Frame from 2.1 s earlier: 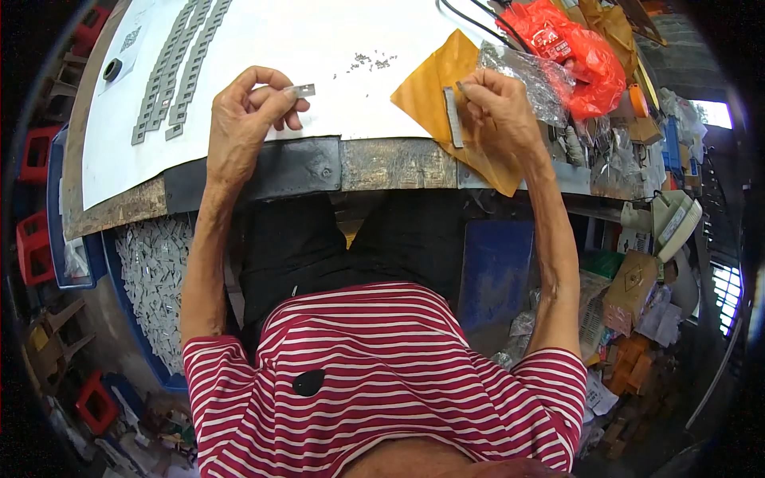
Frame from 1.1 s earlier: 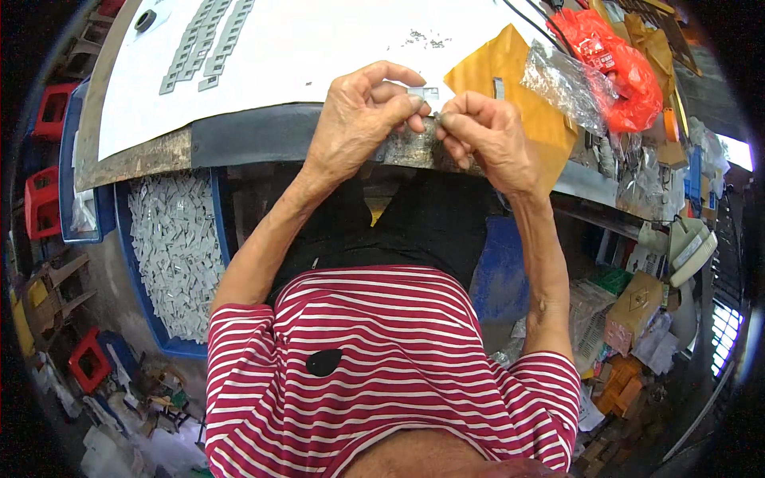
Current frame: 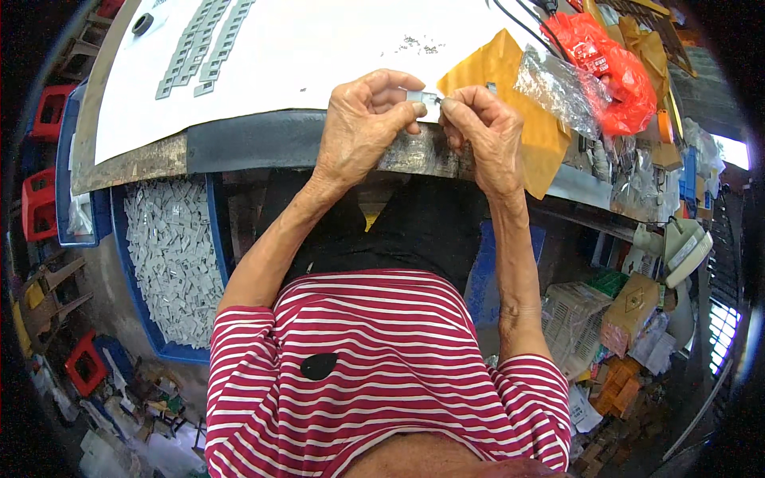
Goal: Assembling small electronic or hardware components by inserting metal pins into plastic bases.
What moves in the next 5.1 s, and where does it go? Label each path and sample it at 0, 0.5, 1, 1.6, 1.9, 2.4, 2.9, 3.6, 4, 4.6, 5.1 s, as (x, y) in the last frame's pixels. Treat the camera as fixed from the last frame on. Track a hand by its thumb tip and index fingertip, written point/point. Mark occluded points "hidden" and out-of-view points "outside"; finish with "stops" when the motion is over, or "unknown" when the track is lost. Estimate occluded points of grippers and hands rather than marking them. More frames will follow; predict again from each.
small gray plastic base: (423, 99) (422, 109) (422, 106) (416, 102) (416, 98) (335, 33) outside outside outside outside outside
left hand: (421, 108)/(421, 90) (420, 114)/(425, 101) (422, 115)/(426, 100) (409, 106)/(410, 91) (409, 102)/(411, 88) (337, 40)/(334, 28) (308, 5)/outside outside outside outside (347, 10)/(353, 3)
right hand: (447, 101)/(445, 109) (439, 106)/(437, 113) (437, 103)/(433, 110) (432, 97)/(429, 103) (431, 91)/(430, 98) (426, 112)/(421, 108) (409, 127)/(408, 118) (409, 131)/(406, 120) (406, 134)/(405, 125) (404, 135)/(403, 125) (406, 129)/(405, 119)

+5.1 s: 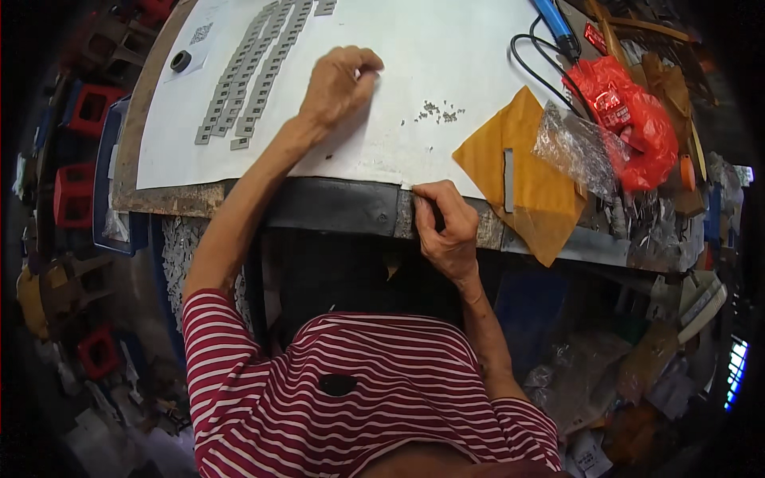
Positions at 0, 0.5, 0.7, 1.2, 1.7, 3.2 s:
left hand: (370, 73)/(376, 65) (406, 121)/(412, 110) (422, 115)/(429, 104) (311, 16)/(310, 5) outside outside
right hand: (422, 200)/(421, 192) (423, 201)/(421, 197) (422, 200)/(420, 195) (423, 200)/(421, 196) (415, 78)/(412, 77) outside

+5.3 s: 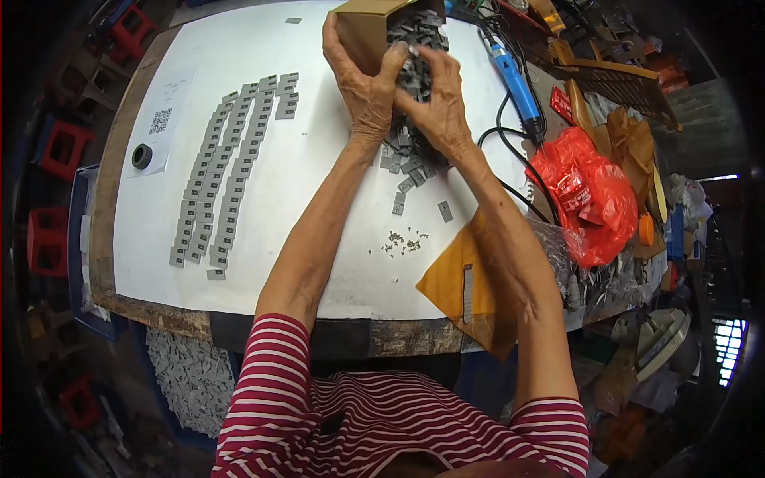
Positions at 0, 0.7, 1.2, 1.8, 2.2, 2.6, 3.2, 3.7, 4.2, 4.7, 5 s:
cardboard box of gray plastic bases: (385, 33) (363, 51) (376, 48) (399, 34) (401, 46) hidden hidden hidden hidden hidden hidden
heap of gray plastic bases: (412, 108) (417, 128) (413, 137) (407, 146) (409, 148) (416, 147) (442, 180) (436, 212) stops
handful of gray plastic bases: hidden hidden hidden hidden hidden hidden hidden (380, 172) (368, 214) (362, 236) (362, 236)
left hand: (397, 53)/(329, 22) (330, 32)/(297, 41) (322, 19)/(331, 21) outside (358, 51)/(354, 48) (380, 136)/(370, 102) (405, 195)/(408, 155) (389, 179)/(394, 160) (374, 221)/(376, 201) (390, 287)/(402, 268) (440, 338)/(464, 329)
right hand: (394, 94)/(417, 53) (430, 135)/(426, 113) (461, 98)/(457, 89) (424, 69)/(422, 58) (432, 92)/(425, 80) (453, 109)/(449, 94) (491, 324)/(491, 316) (497, 310)/(498, 303) (485, 278)/(484, 268) (485, 296)/(486, 284) (473, 314)/(475, 307)

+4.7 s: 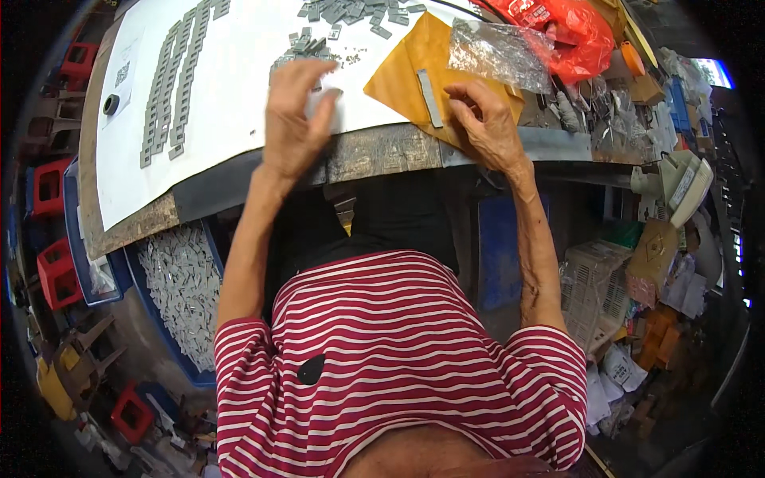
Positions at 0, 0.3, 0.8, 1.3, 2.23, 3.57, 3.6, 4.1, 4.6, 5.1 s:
strip of metal pins: (429, 99) (428, 99) (428, 97) (427, 95) (427, 92) (422, 70) stops
left hand: (336, 96)/(340, 70) (418, 158)/(439, 137) (421, 161)/(440, 138) (419, 165)/(438, 139) (420, 163)/(437, 138) (420, 163)/(438, 138) (421, 163)/(437, 139) (419, 166)/(439, 138) (420, 169)/(438, 141) (422, 171)/(438, 142)
right hand: (456, 102)/(454, 93) (448, 125)/(448, 116) (444, 129)/(441, 118) (447, 131)/(443, 119) (445, 128)/(439, 116) (436, 103)/(433, 94) (436, 102)/(433, 92) (436, 90)/(433, 85) (434, 37)/(431, 32) (428, 40)/(426, 35)

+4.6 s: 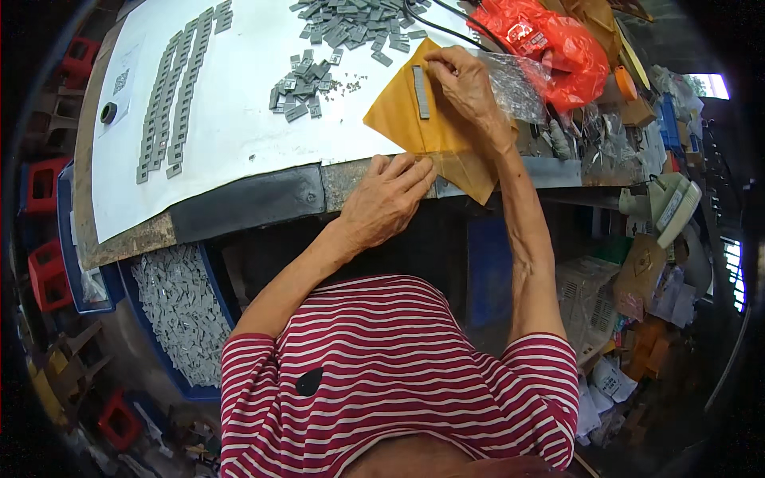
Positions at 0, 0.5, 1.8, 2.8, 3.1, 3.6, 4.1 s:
small gray plastic base: hidden hidden hidden hidden (316, 63) (312, 56) (359, 114)
tiny metal pin: hidden hidden hidden hidden hidden (437, 78) (403, 114)
left hand: (415, 198)/(434, 171) (417, 200)/(434, 172) (404, 191)/(426, 170) (309, 66)/(304, 60) (313, 69)/(308, 62) (307, 60)/(304, 54) (353, 119)/(356, 105)
right hand: (434, 64)/(431, 59) (428, 66)/(426, 61) (429, 64)/(423, 61) (428, 66)/(428, 61) (430, 67)/(433, 70) (444, 76)/(439, 79) (407, 114)/(406, 109)

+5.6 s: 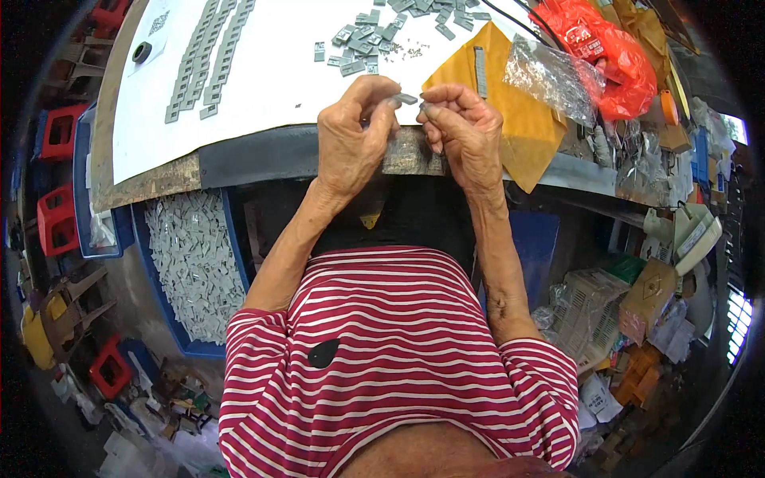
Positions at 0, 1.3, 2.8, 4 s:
small gray plastic base: (404, 99) (398, 111) (403, 117) (400, 111)
tiny metal pin: (423, 106) (407, 109) (411, 120) hidden
right hand: (434, 106)/(427, 96) (418, 116)/(414, 110) (415, 117)/(413, 108) (411, 110)/(408, 110)

